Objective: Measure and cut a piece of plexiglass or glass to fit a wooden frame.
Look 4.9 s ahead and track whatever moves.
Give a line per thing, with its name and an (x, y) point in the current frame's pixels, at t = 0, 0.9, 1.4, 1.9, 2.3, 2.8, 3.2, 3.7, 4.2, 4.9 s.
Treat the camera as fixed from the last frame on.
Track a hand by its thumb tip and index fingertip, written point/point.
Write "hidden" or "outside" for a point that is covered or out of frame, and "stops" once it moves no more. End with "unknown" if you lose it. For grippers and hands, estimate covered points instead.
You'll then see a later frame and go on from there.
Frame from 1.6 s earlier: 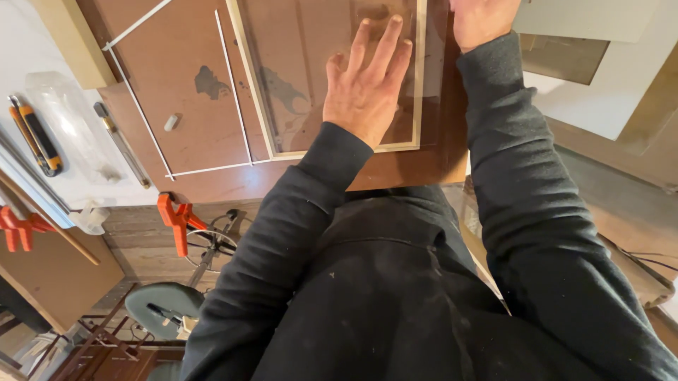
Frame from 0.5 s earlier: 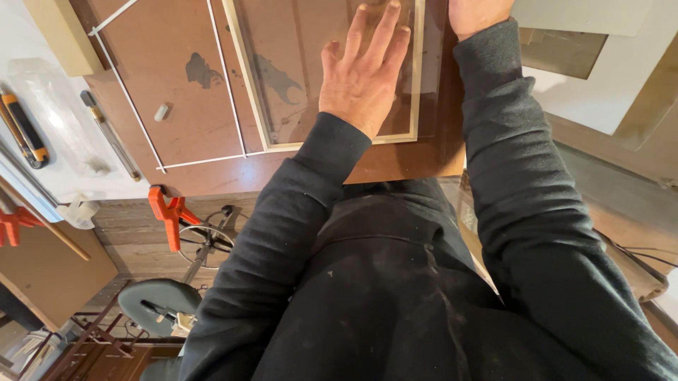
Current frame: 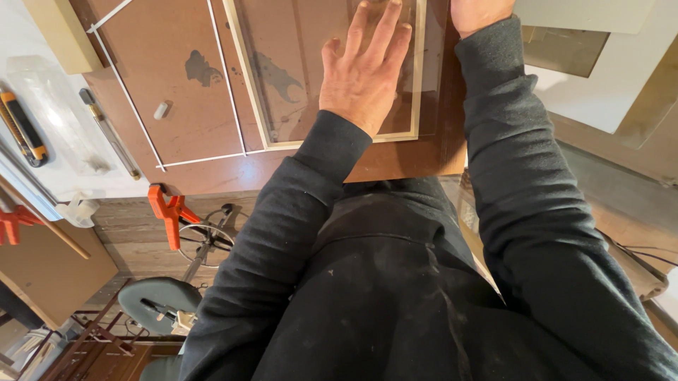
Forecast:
blue marker pen: hidden (468, 117) (460, 106) (461, 105) (461, 105) (460, 104) (465, 103) (505, 119) (446, 106) (408, 114)
small translucent pen cap: (161, 110) (161, 110) (161, 110) (161, 110) (161, 110) (161, 110) (161, 110) (161, 110) (234, 118) (303, 147)
left hand: (381, 66)/(399, 27) (378, 84)/(390, 47) (377, 98)/(388, 59) (373, 92)/(388, 58) (376, 93)/(390, 58) (376, 94)/(390, 60) (380, 103)/(391, 60) (273, 82)/(269, 67) (235, 112)/(235, 101) (310, 146)/(312, 136)

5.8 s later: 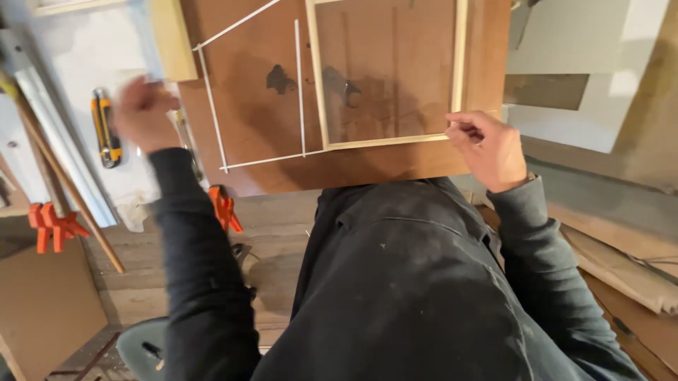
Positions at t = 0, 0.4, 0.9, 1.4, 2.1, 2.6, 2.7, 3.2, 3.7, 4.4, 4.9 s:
light wooden frame: (387, 70) (387, 70) (390, 67) (394, 74) (389, 66) (139, 31) (141, 33) (165, 45) (178, 35) outside hidden
clear glass sheet: (395, 69) (395, 69) (395, 69) (403, 70) (426, 61) (482, 67) (450, 71) (420, 100) (416, 103) stops
blue marker pen: (216, 84) (88, 64) stops
left hand: (166, 92)/(152, 80) (252, 103)/(250, 92) (328, 118)/(319, 100) (323, 127)/(320, 109) (331, 136)/(319, 105) (166, 131)/(123, 112) (165, 132)/(121, 115) (186, 134)/(146, 115) (193, 127)/(155, 108) outside (296, 58)/(298, 43)
right hand: (450, 135)/(450, 118) (492, 91)/(500, 80) (479, 85)/(478, 78) (485, 91)/(482, 79) (518, 78)/(508, 68) (572, 102)/(573, 93) (535, 113)/(536, 101) (493, 124)/(490, 117) (534, 116)/(531, 112) (524, 123)/(519, 121) (512, 131)/(512, 124)

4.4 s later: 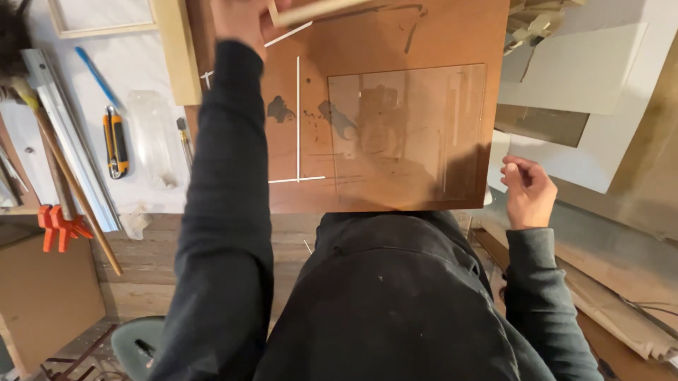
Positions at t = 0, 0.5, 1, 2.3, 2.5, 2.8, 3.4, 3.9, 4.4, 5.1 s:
clear glass sheet: (407, 138) (407, 138) (410, 137) (391, 144) (391, 143) (389, 148) (389, 149) (389, 148) (393, 148) (382, 152)
long metal straightedge: (72, 143) (72, 143) (72, 143) (72, 143) (72, 143) (72, 143) (72, 143) (72, 143) (72, 143) (74, 120)
left hand: (265, 5)/outside (295, 88)/(298, 75) (315, 98)/(327, 72) (327, 215)/(317, 187) (330, 218)/(318, 192) (327, 215)/(320, 195) (328, 216)/(321, 197) (328, 216)/(321, 197) (326, 215)/(320, 198) (116, 189)/(95, 189)
right hand: (513, 164)/(509, 161) (501, 170)/(503, 163) (495, 95)/(500, 59) (474, 115)/(478, 79) (473, 116)/(477, 83) (470, 115)/(475, 84) (455, 220)/(462, 181) (454, 217)/(459, 183) (454, 216)/(460, 183) (371, 203)/(371, 188)

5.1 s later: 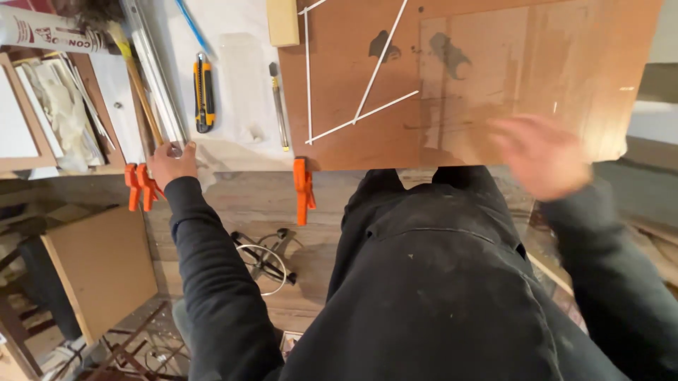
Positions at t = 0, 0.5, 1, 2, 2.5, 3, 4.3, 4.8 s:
long metal straightedge: (157, 72) (128, 112) (133, 160) (107, 168) (118, 161) (169, 191) (520, 86) (599, 61)
brass-tipped glass cutter: (280, 106) (280, 106) (300, 89) (293, 111) hidden hidden (566, 159) (576, 200)
left hand: (193, 147)/(173, 147) (168, 174)/(162, 180) (187, 196)/(175, 191) (186, 209)/(185, 206) (187, 195)/(186, 191) (199, 200)/(199, 201) (501, 149)/(491, 125) (547, 116)/(531, 72)
right hand: (494, 143)/(496, 125) (274, 127)/(279, 123) (289, 128)/(291, 125) (301, 97)/(304, 95) unknown

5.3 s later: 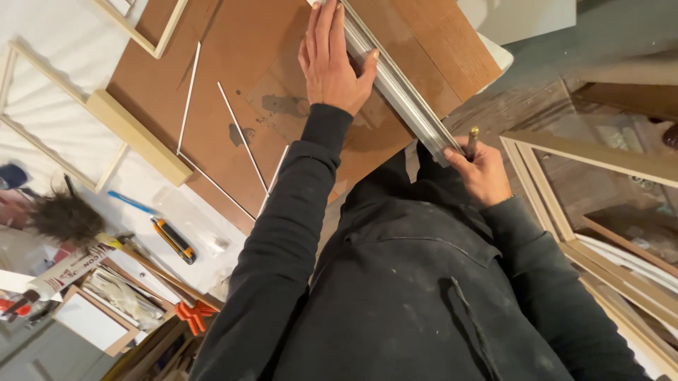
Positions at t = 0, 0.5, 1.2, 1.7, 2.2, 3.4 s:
brass-tipped glass cutter: (471, 146) (470, 142) (470, 140) (469, 140) (468, 140) (621, 75)
left hand: (373, 52)/(337, 7) (378, 51)/(343, 5) (378, 50)/(345, 4) (379, 50)/(344, 4) (378, 51)/(343, 6) (388, 70)/(369, 33)
right hand: (448, 153)/(444, 148) (446, 148)/(443, 144) (447, 147)/(444, 142) (447, 146)/(442, 140) (447, 147)/(443, 142) (637, 51)/(598, 68)

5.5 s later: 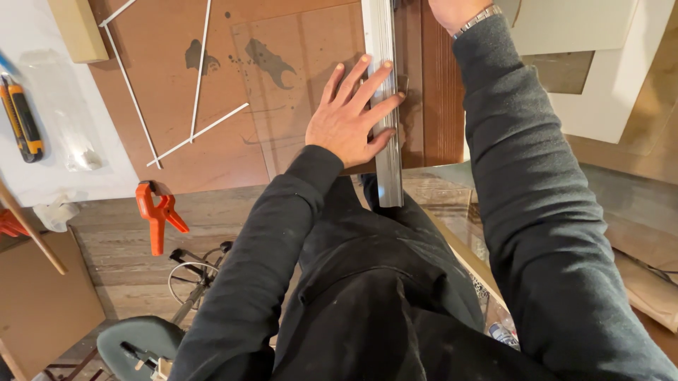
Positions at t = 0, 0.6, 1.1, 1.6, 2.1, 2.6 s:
long metal straightedge: (383, 90) (383, 92) (384, 99) (387, 112) (389, 122) (388, 126)
brass-tipped glass cutter: hidden hidden (433, 60) (411, 107) (409, 112) (408, 114)

